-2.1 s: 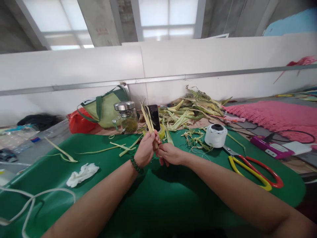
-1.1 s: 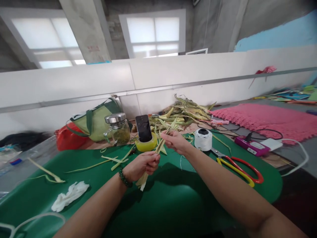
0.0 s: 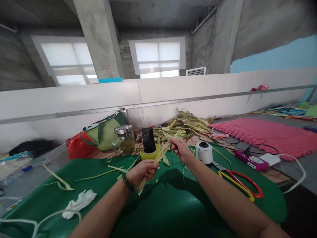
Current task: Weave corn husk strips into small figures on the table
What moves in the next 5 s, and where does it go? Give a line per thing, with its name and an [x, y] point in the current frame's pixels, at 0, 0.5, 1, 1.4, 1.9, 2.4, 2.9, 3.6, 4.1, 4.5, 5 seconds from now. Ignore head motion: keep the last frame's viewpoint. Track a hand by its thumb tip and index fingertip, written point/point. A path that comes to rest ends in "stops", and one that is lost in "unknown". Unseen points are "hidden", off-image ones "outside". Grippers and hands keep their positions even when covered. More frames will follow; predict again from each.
bundle of corn husk strips: [156, 161] [153, 161] [152, 163] [153, 163] [153, 163] [154, 163] [154, 163] [155, 165] [157, 170] stops
left hand: [161, 165]/[153, 168] [157, 166]/[149, 167] [157, 169]/[149, 169] [158, 168]/[150, 169] [158, 168]/[152, 169] [158, 169]/[152, 169] [158, 168]/[152, 170] [160, 170]/[153, 172] [166, 174]/[155, 174] [165, 173]/[155, 173] [167, 174]/[157, 175]
right hand: [172, 137]/[171, 141] [167, 142]/[167, 147] [165, 145]/[165, 149] [165, 149]/[162, 145] [170, 144]/[166, 139] [167, 146]/[163, 143] [171, 145]/[167, 138] [168, 142]/[169, 146] [166, 144]/[171, 148] [168, 141]/[172, 144] [167, 144]/[171, 146]

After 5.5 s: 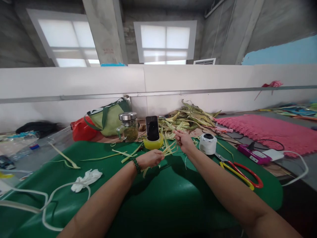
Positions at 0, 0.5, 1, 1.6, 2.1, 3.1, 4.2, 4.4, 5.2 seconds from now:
bundle of corn husk strips: [160, 155] [143, 142] [163, 152] [163, 157] [160, 156] [159, 154] [145, 144] [145, 145] [145, 147]
piece of white thread: [186, 163] [186, 163] [186, 163] [186, 163] [186, 163] [186, 163] [186, 163] [185, 163] [152, 144]
left hand: [168, 158]/[161, 160] [149, 136]/[145, 140] [168, 157]/[160, 158] [168, 152]/[169, 158] [169, 151]/[165, 158] [167, 151]/[167, 157] [150, 135]/[147, 139] [151, 136]/[148, 140] [154, 140]/[151, 146]
right hand: [173, 129]/[174, 131] [176, 165]/[168, 162] [166, 143]/[169, 145] [163, 147]/[166, 151] [162, 148]/[163, 149] [160, 147]/[167, 155] [188, 157]/[181, 157] [190, 163]/[188, 165] [154, 145]/[154, 148]

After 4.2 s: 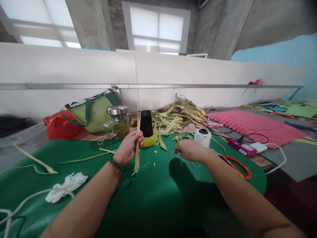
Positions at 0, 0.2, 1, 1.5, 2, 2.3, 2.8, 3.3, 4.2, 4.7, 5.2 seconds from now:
bundle of corn husk strips: [138, 142] [138, 143] [138, 145] [137, 143] [138, 141] [143, 144] [143, 146] [144, 146] [144, 143] [143, 140] [141, 145]
piece of white thread: [181, 161] [180, 160] [145, 142] [149, 139] [152, 137] [150, 139] [151, 139] [156, 138] [150, 146] [147, 143] [151, 136]
left hand: [143, 132]/[141, 137] [145, 133]/[141, 138] [148, 138]/[144, 144] [146, 134]/[143, 140] [144, 132]/[143, 139] [149, 135]/[151, 140] [149, 135]/[152, 137] [153, 141]/[149, 146] [150, 146]/[146, 151] [144, 138]/[141, 145] [151, 140]/[145, 144]
right hand: [183, 153]/[176, 154] [185, 160]/[182, 161] [148, 143]/[147, 145] [154, 141]/[153, 144] [158, 137]/[156, 139] [150, 142]/[150, 145] [153, 140]/[151, 143] [155, 140]/[155, 143] [152, 147]/[151, 150] [149, 149]/[147, 152] [151, 139]/[147, 139]

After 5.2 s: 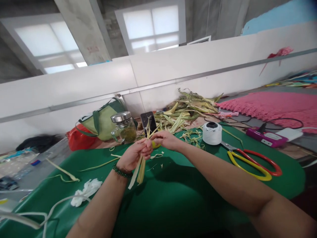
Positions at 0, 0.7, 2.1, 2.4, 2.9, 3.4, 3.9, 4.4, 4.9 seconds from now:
bundle of corn husk strips: [145, 149] [142, 142] [149, 145] [146, 149] [144, 149] [143, 146] [141, 143] [145, 145] [147, 146]
piece of white thread: [150, 139] [148, 139] [151, 145] [154, 139] [153, 139] [151, 139] [149, 141] [149, 146] [150, 147]
left hand: [151, 143]/[147, 147] [148, 137]/[147, 145] [154, 149]/[152, 153] [153, 141]/[152, 151] [154, 145]/[151, 154] [150, 141]/[149, 151] [147, 140]/[146, 149] [147, 144]/[146, 151] [153, 149]/[149, 154]
right hand: [154, 141]/[151, 142] [150, 140]/[149, 142] [157, 149]/[155, 149] [155, 136]/[155, 141] [153, 138]/[153, 143] [153, 138]/[153, 144] [151, 144]/[154, 149] [152, 148]/[155, 153] [153, 148]/[158, 154]

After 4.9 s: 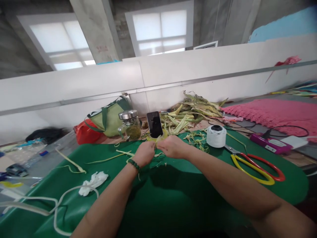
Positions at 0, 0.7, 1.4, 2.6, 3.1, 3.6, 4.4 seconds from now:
bundle of corn husk strips: [153, 143] [160, 154] [159, 148] [159, 153] [159, 155] stops
piece of white thread: [156, 145] [163, 148] [159, 139] [158, 141] [161, 143] stops
left hand: [158, 147]/[154, 152] [164, 154]/[160, 159] [163, 143]/[165, 146] [162, 144]/[159, 144] [165, 145]/[165, 147] [159, 145]/[160, 151] [159, 144]/[157, 151]
right hand: [159, 146]/[162, 152] [161, 144]/[164, 147] [160, 136]/[161, 141] [160, 146]/[159, 144] [161, 142]/[160, 143] [162, 149]/[162, 150] [162, 148]/[164, 149]

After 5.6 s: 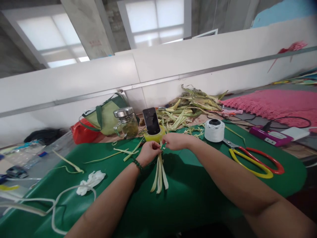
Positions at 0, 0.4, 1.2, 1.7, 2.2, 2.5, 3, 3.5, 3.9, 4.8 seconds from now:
bundle of corn husk strips: [160, 160] [160, 161] [155, 155] [158, 158] [157, 158] [156, 155] [156, 153] [155, 154] [152, 155] [149, 138]
piece of white thread: [161, 145] [157, 147] [156, 140] [159, 139] [158, 141] [156, 141] [169, 155] [170, 155] [170, 155] [167, 147]
left hand: [162, 151]/[160, 149] [160, 150]/[162, 152] [157, 142]/[155, 144] [162, 149]/[160, 149] [161, 145]/[157, 145] [159, 142]/[153, 142] [154, 143]/[156, 144] [155, 140]/[158, 144] [153, 138]/[155, 142] [148, 134]/[149, 138]
right hand: [167, 146]/[166, 149] [158, 146]/[161, 152] [160, 140]/[161, 145] [160, 135]/[159, 134] [161, 142]/[163, 146] [158, 142]/[160, 146] [159, 131]/[157, 136] [158, 140]/[157, 142] [155, 138]/[153, 140] [162, 127]/[162, 132]

